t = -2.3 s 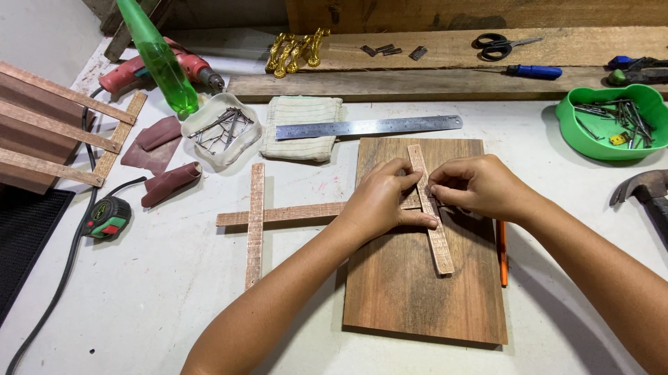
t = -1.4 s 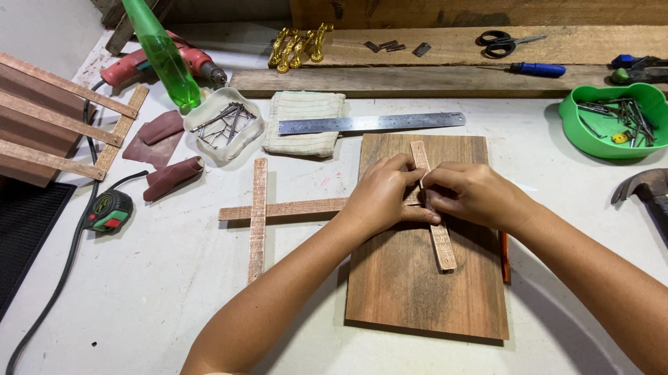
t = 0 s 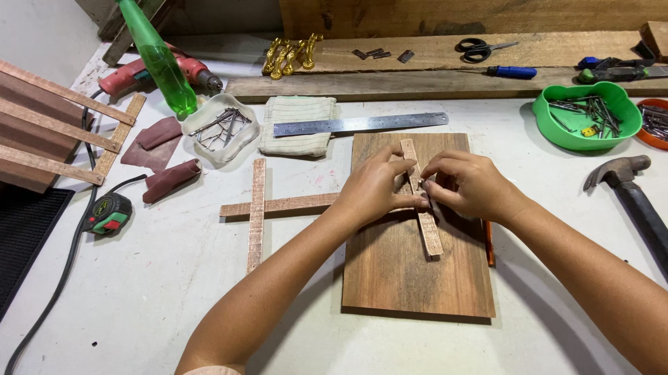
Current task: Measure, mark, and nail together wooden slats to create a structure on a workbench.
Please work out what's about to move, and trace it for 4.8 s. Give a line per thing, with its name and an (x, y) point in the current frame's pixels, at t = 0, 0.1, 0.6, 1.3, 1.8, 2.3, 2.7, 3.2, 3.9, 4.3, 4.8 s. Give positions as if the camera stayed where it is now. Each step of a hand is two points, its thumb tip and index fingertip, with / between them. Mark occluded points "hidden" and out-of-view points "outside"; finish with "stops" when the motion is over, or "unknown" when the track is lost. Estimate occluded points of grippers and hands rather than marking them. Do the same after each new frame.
claw hammer with black handle: (635, 200) (635, 200) (635, 200) outside (667, 198) (531, 174) (483, 167) (469, 171) (460, 184) (455, 184) (475, 166)
left hand: (426, 211)/(413, 165) (432, 209)/(420, 157) (589, 204)/(611, 172) (623, 200)/(641, 203) (641, 190)/(644, 179) (519, 206)/(542, 157) (407, 186)/(409, 169) (416, 188)/(410, 182) (413, 184)/(406, 180) (413, 182)/(405, 180) (414, 186)/(403, 190)
right hand: (429, 185)/(427, 176) (439, 181)/(437, 172) (613, 190)/(623, 179) (645, 223)/outside (655, 200)/outside (521, 190)/(524, 147) (470, 184)/(473, 155) (455, 188)/(463, 169) (433, 163)/(429, 155) (429, 163)/(423, 156) (450, 169)/(456, 147)

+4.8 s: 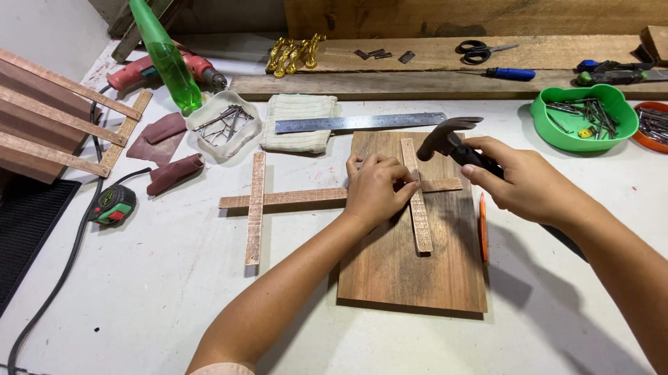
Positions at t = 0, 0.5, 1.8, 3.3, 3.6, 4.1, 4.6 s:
claw hammer with black handle: (482, 167) (469, 176) (482, 178) (472, 184) (456, 176) (445, 166) (377, 153)
short wooden slat: (415, 197) (417, 197) (417, 199) (418, 198) (418, 197) (408, 188) (350, 184)
cross of joined wooden slats: (302, 197) (304, 196) (303, 198) (300, 197) (300, 197) (299, 188) (247, 195)
left hand: (418, 186)/(407, 190) (418, 186)/(408, 189) (424, 216)/(412, 178) (413, 202)/(409, 177) (402, 193)/(413, 178) (394, 186)/(393, 169) (340, 181)/(340, 166)
right hand: (456, 170)/(463, 147) (457, 188)/(460, 161) (462, 182)/(467, 156) (446, 203)/(466, 188) (447, 195)/(454, 178) (435, 185)/(446, 171) (376, 175)/(382, 160)

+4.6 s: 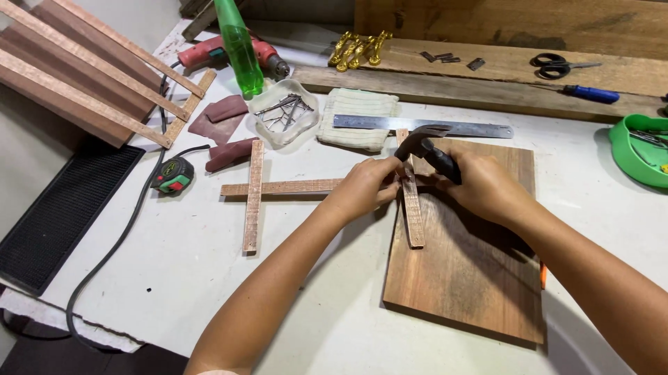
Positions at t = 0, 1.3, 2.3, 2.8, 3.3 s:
claw hammer with black handle: (440, 162) (447, 176) (443, 174) (444, 176) (441, 180)
left hand: (398, 187)/(399, 171) (401, 185)/(391, 185) stops

